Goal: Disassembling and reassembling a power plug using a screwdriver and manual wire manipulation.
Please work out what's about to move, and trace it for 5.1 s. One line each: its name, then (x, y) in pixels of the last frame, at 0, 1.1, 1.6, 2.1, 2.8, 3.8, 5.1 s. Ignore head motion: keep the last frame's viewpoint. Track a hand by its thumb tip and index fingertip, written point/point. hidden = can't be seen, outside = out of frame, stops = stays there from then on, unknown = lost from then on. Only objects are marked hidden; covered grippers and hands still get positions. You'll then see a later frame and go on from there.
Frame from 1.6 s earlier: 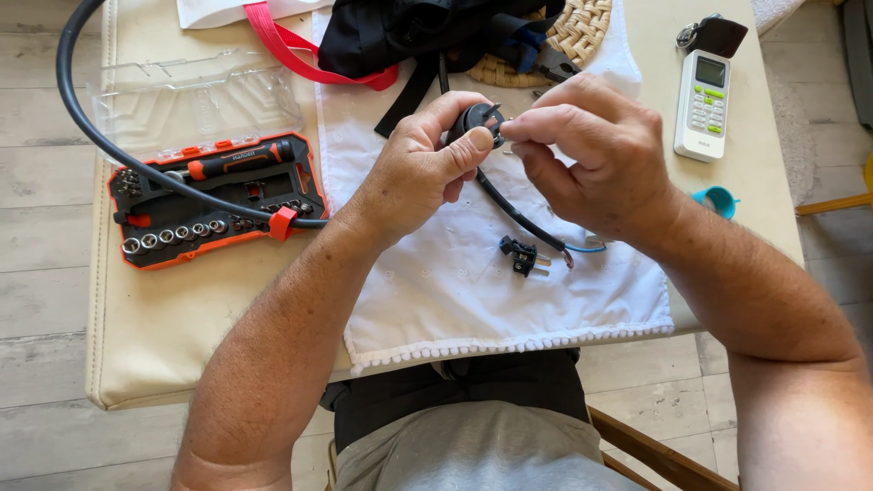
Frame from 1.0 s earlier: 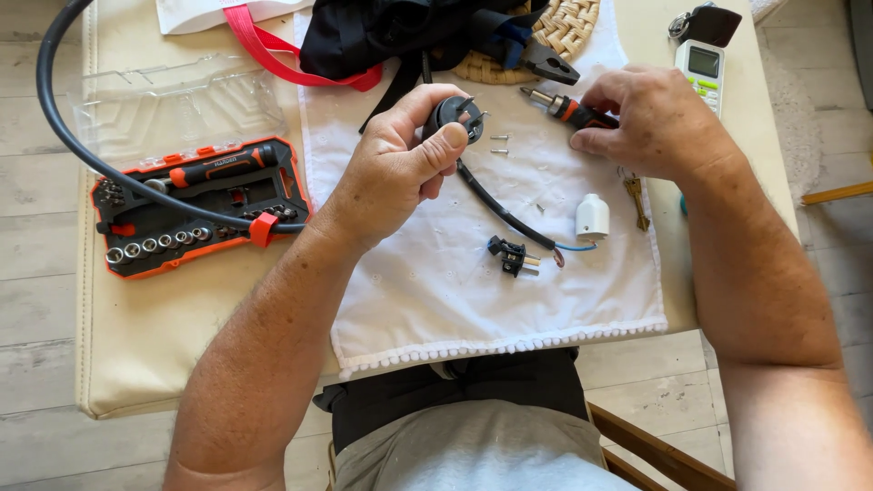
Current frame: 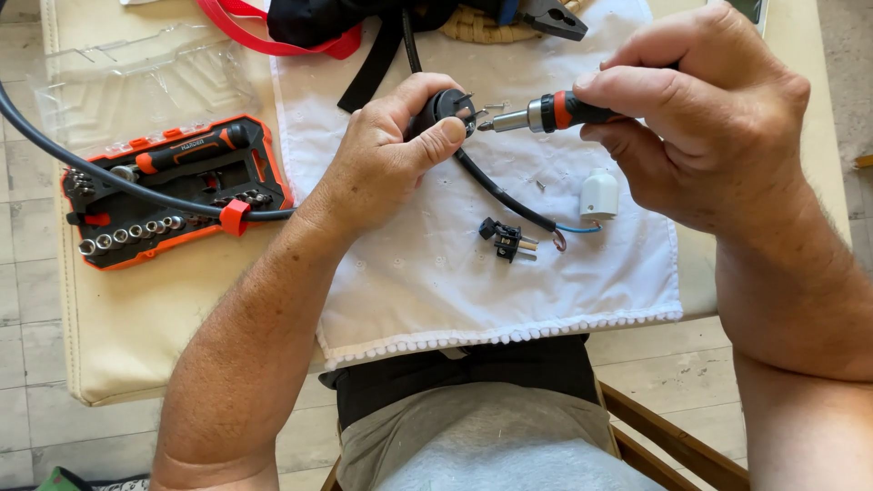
black and orange ratchet screwdriver: (570, 110) (562, 126) (566, 128) (569, 124) (571, 131) (570, 127) (566, 134)
dark gray plug housing on black cable: (431, 113) (435, 125) (435, 126) (433, 124) (435, 128) (432, 122) (438, 132)
round three-pin plug insert: (456, 112) (460, 121) (460, 123) (459, 122) (462, 126) (454, 121) (463, 132)
left hand: (461, 127)/(464, 119) (466, 141)/(464, 118) (465, 142)/(465, 124) (465, 135)/(468, 124) (466, 141)/(471, 124) (460, 128)/(464, 123) (470, 142)/(468, 137)
right hand: (582, 130)/(581, 91) (593, 143)/(588, 95) (603, 138)/(602, 98) (583, 129)/(596, 85) (591, 150)/(583, 86) (576, 132)/(586, 99) (578, 131)/(582, 101)

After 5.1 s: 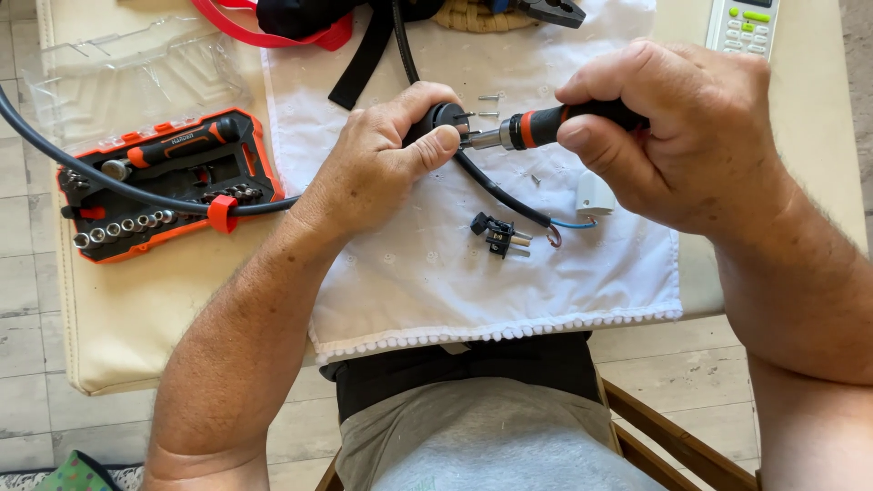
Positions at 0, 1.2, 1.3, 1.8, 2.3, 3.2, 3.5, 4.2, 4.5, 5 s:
black and orange ratchet screwdriver: (552, 125) (551, 124) (549, 123) (548, 127) (549, 126) (546, 129) (543, 133) (539, 131) (540, 135) (510, 147)
dark gray plug housing on black cable: (426, 124) (423, 122) (423, 123) (424, 126) (425, 124) (422, 126) (419, 121) (410, 117) (410, 115) (399, 124)
round three-pin plug insert: (452, 124) (449, 122) (449, 121) (451, 125) (451, 123) (449, 124) (445, 120) (437, 115) (435, 115) (419, 121)
left hand: (457, 135)/(458, 129) (453, 133)/(457, 126) (453, 131)/(457, 124) (457, 135)/(457, 130) (454, 135)/(457, 127) (454, 134)/(455, 129) (450, 133)/(451, 120) (446, 125)/(444, 119) (443, 125)/(439, 118) (421, 155)/(401, 104)
right hand: (564, 123)/(570, 91) (577, 136)/(573, 88) (558, 121)/(575, 97) (546, 140)/(574, 96) (554, 122)/(572, 98) (556, 133)/(575, 99) (544, 133)/(569, 112) (516, 147)/(562, 111) (515, 161)/(546, 108) (500, 145)/(523, 128)

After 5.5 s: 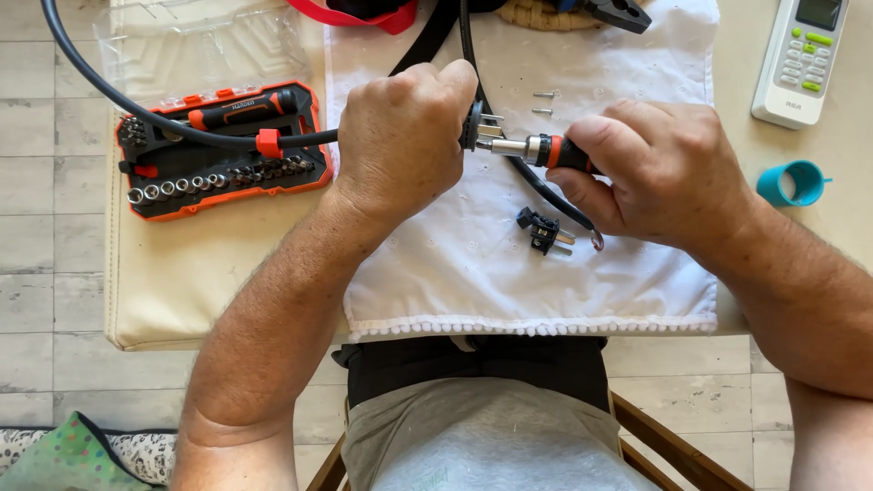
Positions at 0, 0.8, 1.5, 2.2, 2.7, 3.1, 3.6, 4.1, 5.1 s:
black and orange ratchet screwdriver: (561, 151) (557, 157) (561, 155) (563, 147) (565, 155) (568, 163) (620, 122) (608, 93) (645, 84)
dark gray plug housing on black cable: (462, 124) (464, 124) (464, 124) (463, 124) (467, 130) (467, 132) (458, 118) (460, 116) (498, 177)
round three-pin plug insert: (475, 125) (474, 124) (475, 124) (473, 126) (476, 132) (478, 134) (475, 119) (482, 112) (523, 178)
left hand: (415, 125)/(438, 116) (418, 130)/(438, 115) (425, 132)/(438, 115) (430, 130)/(438, 116) (434, 136)/(442, 122) (441, 134)/(445, 123) (449, 124)/(446, 112) (477, 137)/(466, 114) (497, 187)/(478, 164)
right hand: (552, 167)/(584, 134) (563, 157)/(556, 171) (561, 179)/(583, 143) (542, 164)/(569, 130) (547, 165)/(577, 139) (549, 193)/(570, 155) (596, 136)/(627, 104) (596, 103)/(608, 81) (528, 190)/(532, 147)

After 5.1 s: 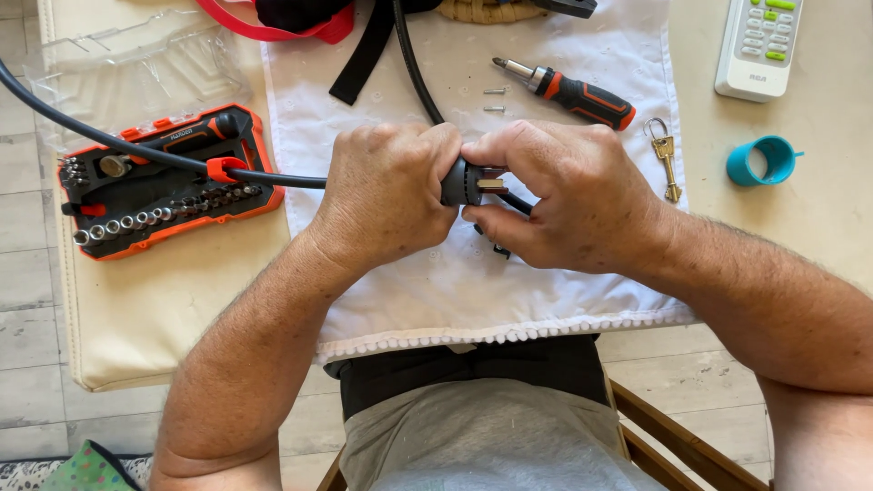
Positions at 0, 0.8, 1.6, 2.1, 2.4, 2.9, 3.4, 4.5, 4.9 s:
dark gray plug housing on black cable: (453, 183) (443, 169) (445, 177) (448, 185) (447, 182) (447, 180) (442, 174) (428, 179) (421, 171)
round three-pin plug insert: (475, 184) (512, 152) (501, 167) (480, 184) (479, 183) (478, 178) (497, 183) (484, 220) (473, 208)
left hand: (454, 193)/(430, 172) (441, 169)/(431, 159) (446, 182)/(444, 168) (504, 190)/(445, 181) (479, 177)/(437, 184) (468, 179)/(437, 176) (449, 161)/(435, 160) (474, 156)/(460, 167) (478, 158)/(462, 169)
right hand: (477, 197)/(473, 154) (505, 176)/(508, 117) (509, 190)/(499, 126) (495, 191)/(478, 149) (492, 184)/(470, 144) (497, 195)/(472, 139) (509, 207)/(494, 140) (532, 215)/(526, 148) (520, 204)/(530, 125)

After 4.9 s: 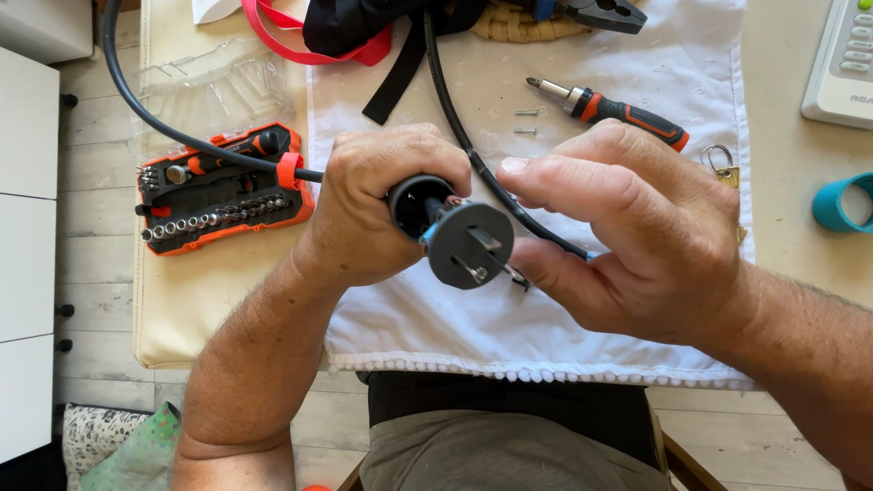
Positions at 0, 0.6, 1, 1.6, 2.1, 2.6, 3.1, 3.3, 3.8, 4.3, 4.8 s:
dark gray plug housing on black cable: (419, 205) hidden hidden (446, 187) (463, 189) (466, 186) (444, 185) (445, 182) (446, 201) (465, 212) (466, 208)
round three-pin plug insert: (471, 245) (376, 195) (368, 189) (530, 164) (551, 173) (552, 166) (553, 178) (548, 180) (518, 217) (503, 218) (496, 212)
left hand: (481, 194)/(461, 205) (473, 212)/(426, 185) (468, 211)/(425, 186) (465, 193)/(457, 190) (465, 181)/(458, 190) (463, 187)/(460, 186) (416, 158)/(426, 167) (425, 156)/(429, 165) (471, 177)/(464, 179) (502, 209)/(492, 184) (516, 200)/(496, 172)
right hand: (506, 251)/(524, 167) (496, 239)/(508, 172) (492, 240)/(499, 183) (517, 217)/(562, 86) (535, 216)/(555, 119) (534, 209)/(554, 112) (531, 212)/(563, 127) (528, 230)/(559, 126) (519, 264)/(527, 154) (507, 258)/(504, 165) (504, 244)/(497, 160)

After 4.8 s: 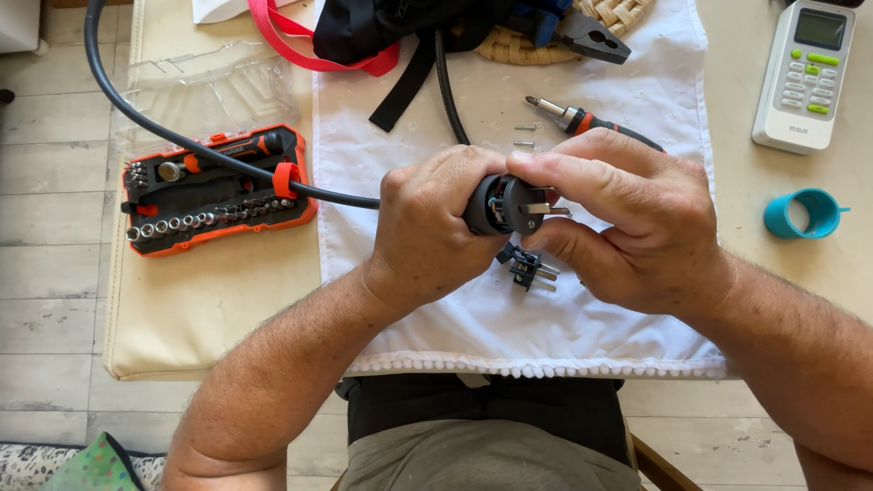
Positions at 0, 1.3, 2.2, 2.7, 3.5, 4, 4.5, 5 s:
left hand: (532, 199)/(514, 173) (516, 206)/(509, 175) (528, 217)/(507, 187) (518, 215)/(501, 193) (521, 234)/(502, 192) (493, 201)/(530, 185) (482, 201)/(521, 205) (495, 186)/(535, 173)
right hand: (531, 235)/(525, 159) (534, 226)/(521, 159) (532, 225)/(514, 157) (523, 230)/(516, 162) (516, 233)/(510, 171) (527, 230)/(518, 159) (522, 235)/(510, 168) (525, 234)/(513, 156)

